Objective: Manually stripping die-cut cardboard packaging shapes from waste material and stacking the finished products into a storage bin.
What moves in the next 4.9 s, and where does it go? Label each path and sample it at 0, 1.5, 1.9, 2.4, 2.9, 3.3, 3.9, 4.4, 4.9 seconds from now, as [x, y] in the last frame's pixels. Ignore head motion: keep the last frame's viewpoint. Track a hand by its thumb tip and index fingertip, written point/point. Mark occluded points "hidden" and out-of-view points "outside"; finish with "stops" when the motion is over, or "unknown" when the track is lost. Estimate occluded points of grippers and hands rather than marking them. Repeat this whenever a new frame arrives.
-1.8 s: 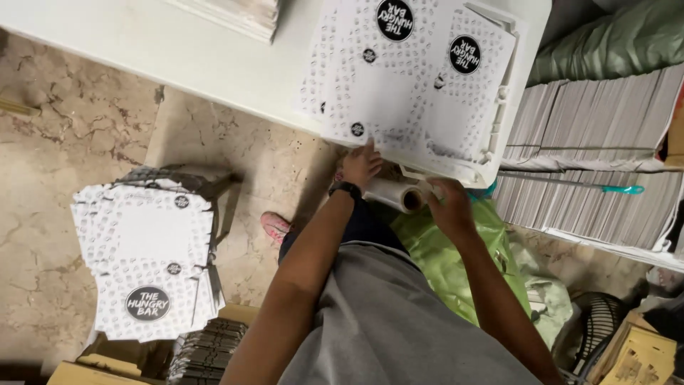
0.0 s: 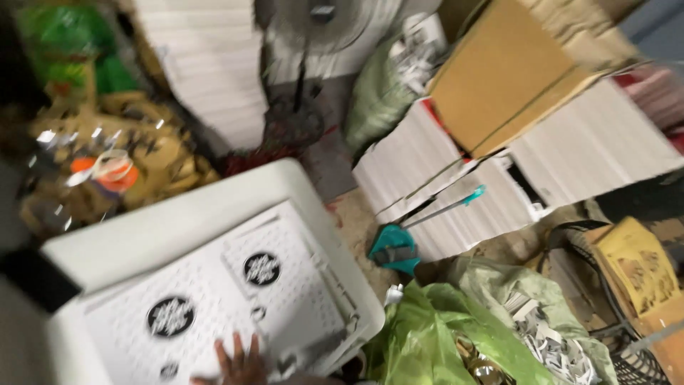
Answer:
white cardboard waste frame: [219, 315] [249, 294] [245, 289] [247, 286] [239, 302] [238, 305] [237, 295] [246, 289] [243, 298]
printed Hungry Bar box blank: [176, 342] [204, 349] [202, 346] [200, 343] [199, 351] [203, 350] [202, 342] [206, 333] [190, 344]
left hand: [248, 383]/[241, 371] outside outside outside outside outside outside outside outside
right hand: outside/[218, 344] outside outside outside outside outside outside outside outside

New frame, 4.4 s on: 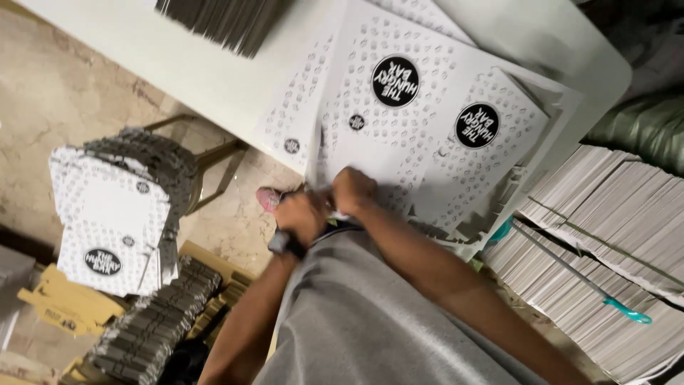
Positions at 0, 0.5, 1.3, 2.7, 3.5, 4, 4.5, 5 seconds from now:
white cardboard waste frame: [433, 134] [433, 142] [419, 166] [416, 167] [417, 165] [424, 160] [425, 160] [429, 165]
printed Hungry Bar box blank: [379, 123] [378, 122] [375, 134] [373, 133] [366, 131] [372, 133] [375, 136] [378, 146]
left hand: [323, 202]/[315, 208] [318, 191]/[307, 198] [366, 215]/[415, 170] [369, 215]/[411, 168] [360, 196]/[405, 169] [372, 223]/[409, 167] [342, 99]/[329, 71] [380, 79]/[360, 68]
right hand: [337, 195]/[340, 197] [351, 191]/[352, 200] [396, 229]/[377, 236] [382, 225]/[371, 233] [388, 219]/[388, 225] [399, 228]/[382, 239] [388, 229]/[367, 247] [361, 106]/[354, 128]

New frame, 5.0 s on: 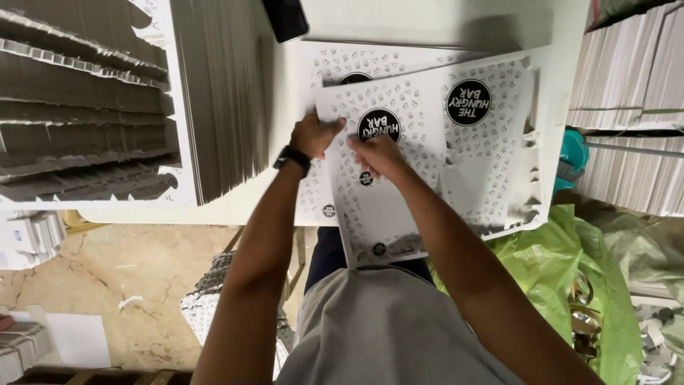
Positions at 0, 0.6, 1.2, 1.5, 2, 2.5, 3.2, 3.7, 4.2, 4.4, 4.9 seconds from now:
left hand: [351, 119]/[334, 118] [340, 108]/[319, 123] [362, 117]/[344, 128] [333, 123]/[342, 119] [325, 121]/[342, 150] [337, 135]/[345, 164] [345, 142]/[354, 172] [342, 141]/[335, 153] [347, 191]/[328, 181] [347, 191]/[330, 185] [351, 197]/[329, 184]
right hand: [352, 145]/[358, 163] [338, 124]/[348, 146] [362, 126]/[362, 141] [354, 158]/[362, 174] [346, 177]/[360, 187] [350, 178]/[361, 187] [350, 173]/[359, 183] [351, 173]/[359, 181] [352, 178]/[362, 189] [357, 189]/[365, 198] [362, 205]/[365, 204]

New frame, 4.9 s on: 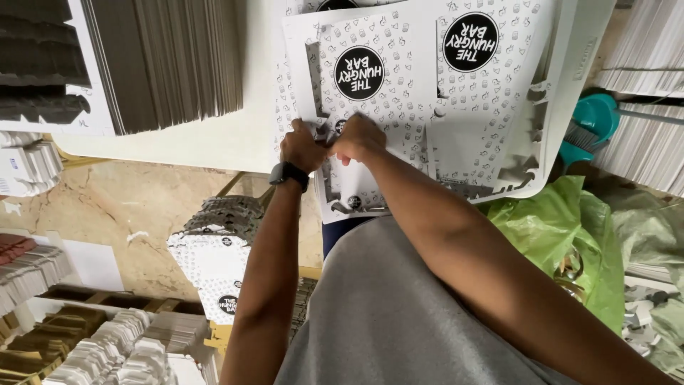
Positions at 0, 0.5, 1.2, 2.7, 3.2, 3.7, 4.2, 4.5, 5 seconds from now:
white cardboard waste frame: [427, 102] [429, 96] [435, 99] [475, 56] [464, 84] [436, 96] [426, 101] [427, 104] [446, 115]
left hand: [328, 145]/[306, 129] [311, 140]/[294, 125] [414, 53]/[337, 36] [413, 74]/[393, 71] [358, 137]/[357, 104] [329, 140]/[327, 114] [320, 141]/[320, 116] [315, 145]/[319, 120] [328, 139]/[338, 111]
right hand: [339, 155]/[342, 155] [338, 146]/[339, 152] [429, 40]/[440, 27] [590, 69]/[519, 115] [498, 19]/[444, 68] [438, 37]/[439, 38] [572, 99]/[570, 67] [551, 98]/[549, 62] [600, 118]/[590, 82]

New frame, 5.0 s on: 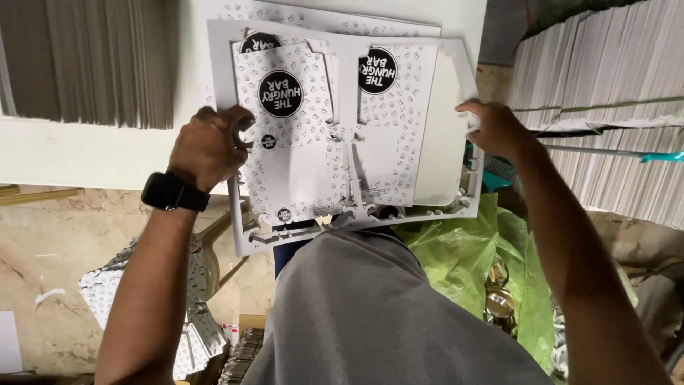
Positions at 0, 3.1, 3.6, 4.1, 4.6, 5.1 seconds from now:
white cardboard waste frame: [346, 134] outside outside outside outside outside
left hand: [240, 152]/[249, 128] outside outside unknown
right hand: [469, 136]/[457, 110] outside outside outside outside outside

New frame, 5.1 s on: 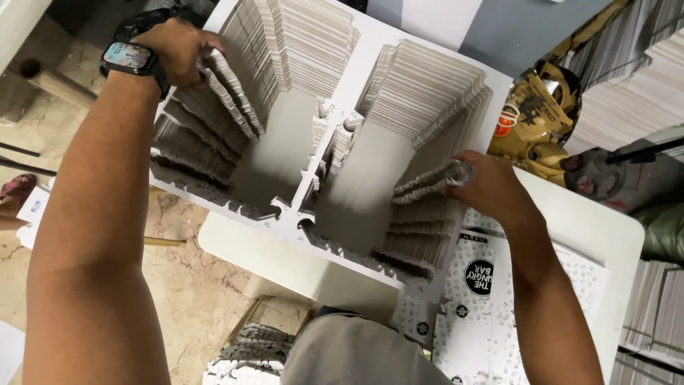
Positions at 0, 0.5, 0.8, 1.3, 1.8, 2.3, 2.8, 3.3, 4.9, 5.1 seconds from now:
white cardboard waste frame: [502, 310] [502, 310] [488, 313] [476, 304] [485, 310] [521, 326] [481, 308] [479, 304] [391, 141] [354, 113]
printed Hungry Bar box blank: [561, 321] [560, 323] [545, 327] [517, 306] [518, 308] [612, 356] [548, 322] stops
left hand: [202, 87]/[223, 51] outside [398, 346]/[385, 339] [413, 352]/[400, 350] [419, 319]/[408, 317] [404, 307]/[397, 302] [404, 280]/[388, 271] [425, 255]/[410, 254] unknown
right hand: [447, 191]/[455, 158] [549, 310]/[568, 306] outside outside outside outside outside [570, 360]/[574, 362] outside [603, 183]/[631, 162]

